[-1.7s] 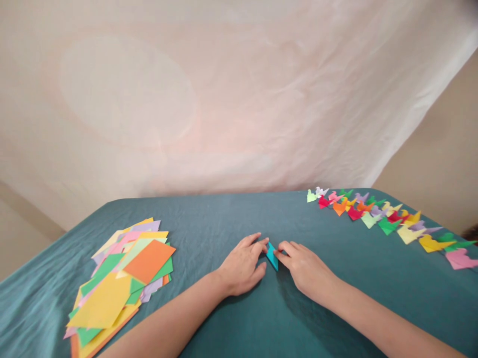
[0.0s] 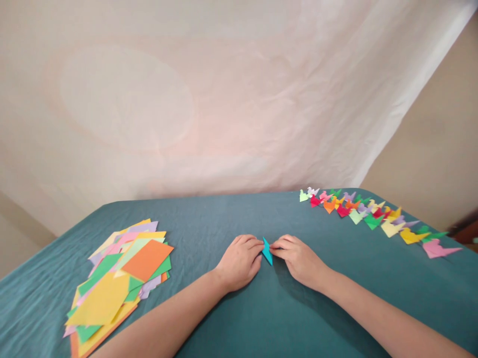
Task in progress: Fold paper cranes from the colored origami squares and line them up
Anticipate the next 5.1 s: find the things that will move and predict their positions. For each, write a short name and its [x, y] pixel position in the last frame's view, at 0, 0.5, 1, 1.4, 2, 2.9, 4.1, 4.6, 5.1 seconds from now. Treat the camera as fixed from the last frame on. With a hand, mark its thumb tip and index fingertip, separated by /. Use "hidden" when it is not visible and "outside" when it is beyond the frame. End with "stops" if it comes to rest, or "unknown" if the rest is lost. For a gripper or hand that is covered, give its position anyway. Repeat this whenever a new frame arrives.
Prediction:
left hand: [262, 257]/[269, 249] [260, 259]/[268, 251] [266, 268]/[276, 251] [267, 268]/[275, 254] [265, 282]/[276, 270] [262, 264]/[274, 253] [260, 260]/[271, 261] [262, 260]/[272, 256] [262, 259]/[271, 253]
right hand: [280, 253]/[267, 254] [281, 255]/[267, 255] [282, 255]/[270, 258] [286, 253]/[271, 253] [282, 253]/[267, 253] [289, 253]/[271, 255] stops

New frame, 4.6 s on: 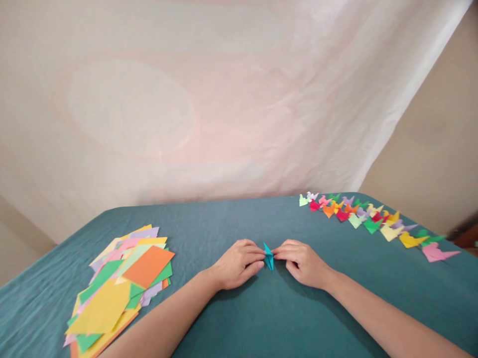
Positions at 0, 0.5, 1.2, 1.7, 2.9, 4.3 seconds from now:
left hand: [263, 265]/[273, 261] [263, 264]/[272, 258] [264, 271]/[272, 259] [265, 271]/[273, 260] [262, 264]/[267, 253] [263, 267]/[269, 252]
right hand: [290, 260]/[273, 261] [290, 261]/[269, 255] stops

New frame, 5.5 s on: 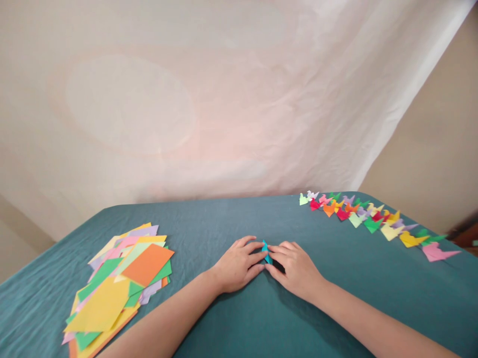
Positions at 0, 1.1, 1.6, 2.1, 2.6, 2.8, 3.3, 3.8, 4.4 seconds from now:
left hand: [263, 266]/[271, 255] [258, 261]/[265, 257] [260, 256]/[262, 255] [260, 256]/[262, 257] [261, 255]/[262, 257] [262, 255]/[262, 257] [260, 252]/[261, 255] stops
right hand: [270, 264]/[267, 259] [278, 260]/[267, 257] [271, 258]/[269, 258] stops

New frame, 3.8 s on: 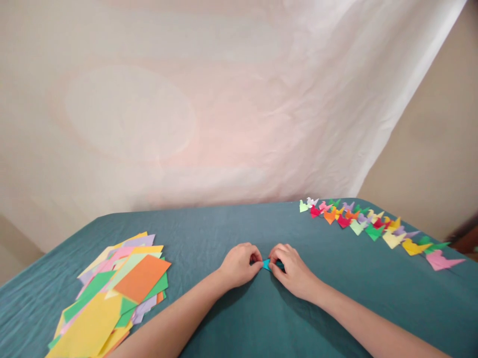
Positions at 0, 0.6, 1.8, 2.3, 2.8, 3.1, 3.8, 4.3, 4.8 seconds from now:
left hand: [260, 264]/[261, 265] [259, 264]/[260, 264] [259, 263]/[260, 264] [256, 262]/[260, 262] [252, 261]/[257, 262] [260, 260]/[257, 251] [258, 261]/[260, 245] [263, 277]/[263, 269] [257, 273]/[256, 267]
right hand: [273, 263]/[273, 266] [274, 264]/[273, 266] [276, 277]/[264, 270] [276, 276]/[265, 271] [277, 277]/[265, 272] [277, 277]/[264, 271] [278, 278]/[264, 271] [279, 278]/[265, 271] [283, 278]/[267, 274]

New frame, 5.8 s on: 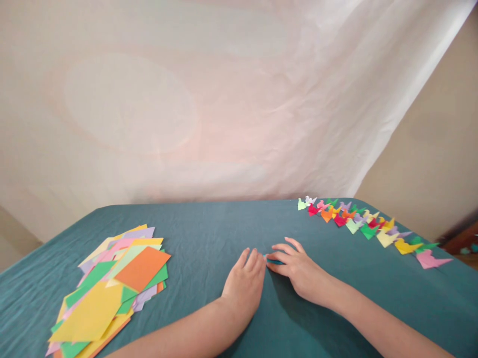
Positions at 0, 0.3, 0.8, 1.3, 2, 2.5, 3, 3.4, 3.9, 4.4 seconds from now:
left hand: [260, 278]/[265, 263] [262, 277]/[267, 264] [264, 275]/[269, 264] [262, 276]/[268, 265] [259, 277]/[265, 263] [260, 273]/[272, 260] [260, 275]/[263, 266] [253, 271]/[255, 268] [260, 261]/[260, 255] [259, 260]/[261, 259]
right hand: [282, 270]/[265, 267] [291, 269]/[266, 268] [291, 264]/[271, 263] [295, 266]/[277, 268] unknown

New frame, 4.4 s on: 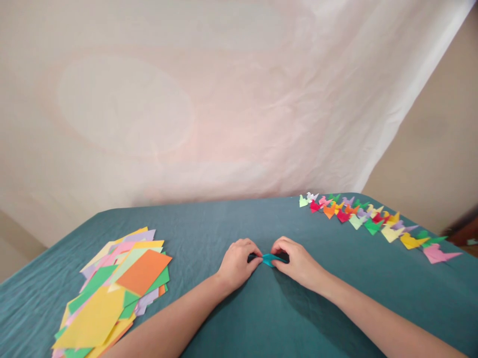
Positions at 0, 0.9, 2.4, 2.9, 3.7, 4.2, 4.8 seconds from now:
left hand: [261, 260]/[262, 259] [263, 260]/[267, 259] [260, 260]/[264, 263] [253, 261]/[262, 262] [265, 270]/[271, 266] [262, 267]/[273, 265] [261, 267]/[272, 265]

